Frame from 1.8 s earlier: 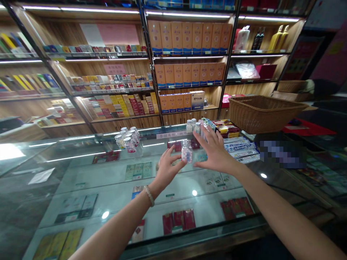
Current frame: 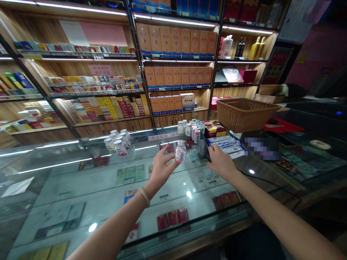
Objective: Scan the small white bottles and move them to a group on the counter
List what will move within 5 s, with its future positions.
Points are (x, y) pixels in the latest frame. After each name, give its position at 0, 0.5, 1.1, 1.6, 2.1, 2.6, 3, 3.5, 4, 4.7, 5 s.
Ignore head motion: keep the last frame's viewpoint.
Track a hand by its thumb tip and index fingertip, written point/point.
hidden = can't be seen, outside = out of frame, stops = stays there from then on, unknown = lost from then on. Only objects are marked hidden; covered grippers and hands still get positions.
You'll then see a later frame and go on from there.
small white bottle with pink label: (181, 152) (166, 145) (162, 143) (163, 144) (163, 144) (165, 144) (167, 146) stops
dark gray handheld barcode scanner: (203, 147) (191, 150) (192, 162) (192, 163) (192, 155) (196, 148) (196, 153) stops
left hand: (178, 160)/(179, 156) (165, 153)/(166, 152) (162, 152)/(163, 150) (163, 152)/(163, 150) (163, 152)/(164, 150) (164, 152)/(165, 150) (166, 154)/(167, 151) stops
right hand: (209, 160)/(209, 153) (197, 162)/(190, 152) (199, 171)/(194, 165) (198, 171)/(193, 163) (199, 162)/(196, 154) (203, 157)/(201, 146) (203, 160)/(200, 149) (204, 162)/(201, 153) (203, 163)/(201, 152) stops

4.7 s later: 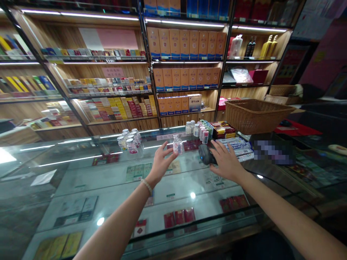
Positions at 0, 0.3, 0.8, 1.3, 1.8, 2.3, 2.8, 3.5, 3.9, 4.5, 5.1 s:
small white bottle with pink label: (177, 145) (178, 145) (178, 146) (176, 145) (181, 147) (182, 147) (183, 146) (180, 147) (178, 146) (175, 144) (138, 148)
left hand: (176, 153)/(177, 150) (177, 153)/(177, 150) (177, 154)/(176, 150) (175, 153)/(175, 149) (180, 157)/(179, 153) (182, 157)/(179, 154) (181, 156)/(179, 152) (180, 156)/(178, 153) (178, 154)/(177, 151) (175, 152)/(173, 148) (138, 158)/(136, 154)
right hand: (212, 163)/(210, 151) (212, 164)/(211, 150) (203, 160)/(205, 142) (177, 157)/(178, 132) (179, 155)/(182, 136) (182, 155)/(185, 136) (184, 155)/(186, 135) (183, 158)/(182, 135) (185, 148)/(184, 142) (180, 146)/(179, 144) (143, 152)/(142, 150)

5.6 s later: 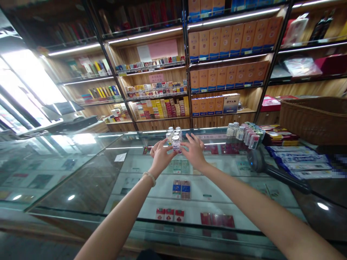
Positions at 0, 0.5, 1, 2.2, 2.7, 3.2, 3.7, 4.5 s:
left hand: (176, 151)/(175, 148) (175, 153)/(174, 151) (174, 153)/(174, 151) (174, 151)/(174, 148) (174, 151)/(173, 147) (177, 149)/(162, 137) (173, 143)/(162, 132) (217, 153)/(212, 138)
right hand: (181, 147)/(179, 145) (179, 149)/(178, 149) (179, 148)/(179, 149) (180, 147)/(179, 148) (180, 147)/(179, 148) (181, 145)/(186, 135) (189, 143)/(192, 131) (247, 139)/(243, 127)

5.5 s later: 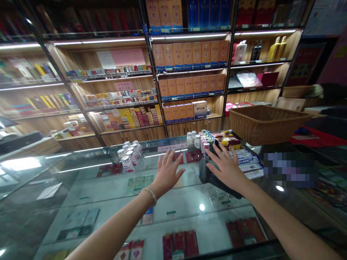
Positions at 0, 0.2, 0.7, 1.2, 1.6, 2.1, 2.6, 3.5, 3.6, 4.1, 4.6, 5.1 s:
small white bottle with yellow-green label: (189, 139) (189, 139) (189, 139) (189, 139) (189, 137) (189, 138) (185, 145) (180, 158) (178, 160) (175, 168) (176, 167) (179, 169)
left hand: (182, 169)/(182, 155) (186, 154)/(185, 145) (189, 144)/(184, 133) (190, 142)/(185, 137) (193, 140)/(187, 138) (192, 140)/(187, 139) (189, 148)/(184, 147) (183, 164)/(179, 163) (182, 167)/(178, 165) (179, 174)/(175, 171) (179, 174)/(176, 172) (182, 176)/(179, 172)
right hand: (208, 162)/(206, 151) (207, 163)/(205, 151) (205, 164)/(204, 151) (205, 164)/(203, 151) (205, 163)/(204, 151) (205, 163)/(204, 151) (206, 162)/(206, 150) (207, 164)/(206, 153) (206, 165)/(206, 153) (199, 170)/(199, 155) (183, 183)/(179, 157) (182, 183)/(180, 160)

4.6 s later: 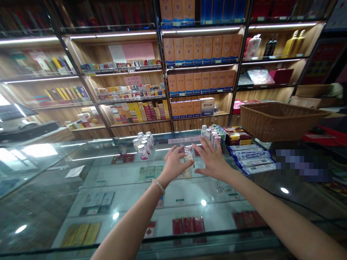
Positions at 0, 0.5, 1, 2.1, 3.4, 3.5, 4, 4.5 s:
small white bottle with yellow-green label: (188, 155) (192, 157) (196, 154) (195, 157) (194, 156) (194, 156) (199, 153) (197, 153)
right hand: (195, 169)/(193, 146) (195, 169)/(193, 148) (197, 165)/(198, 144) (197, 166)/(197, 148) (195, 167)/(197, 146) (196, 167)/(197, 147) (198, 161)/(202, 144) (197, 163)/(200, 143)

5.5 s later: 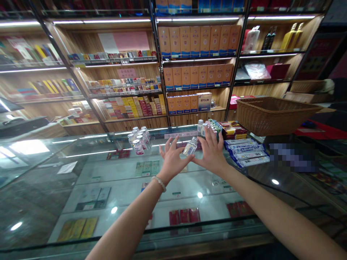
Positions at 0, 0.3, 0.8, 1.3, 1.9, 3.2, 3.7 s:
dark gray handheld barcode scanner: hidden hidden hidden (213, 155) (213, 155) (202, 156) (201, 160)
small white bottle with yellow-green label: (190, 147) (189, 148) (185, 146) (184, 144) (192, 151) (179, 145) (179, 145)
left hand: (192, 156)/(188, 151) (190, 156)/(186, 151) (185, 152)/(180, 147) (184, 151)/(180, 148) (190, 158)/(187, 151) (178, 150)/(174, 145) (178, 149)/(174, 146)
right hand: (190, 155)/(198, 139) (190, 156)/(197, 139) (191, 159)/(196, 143) (205, 149)/(208, 131) (220, 168)/(221, 149) (203, 168)/(199, 162) (205, 172)/(199, 161)

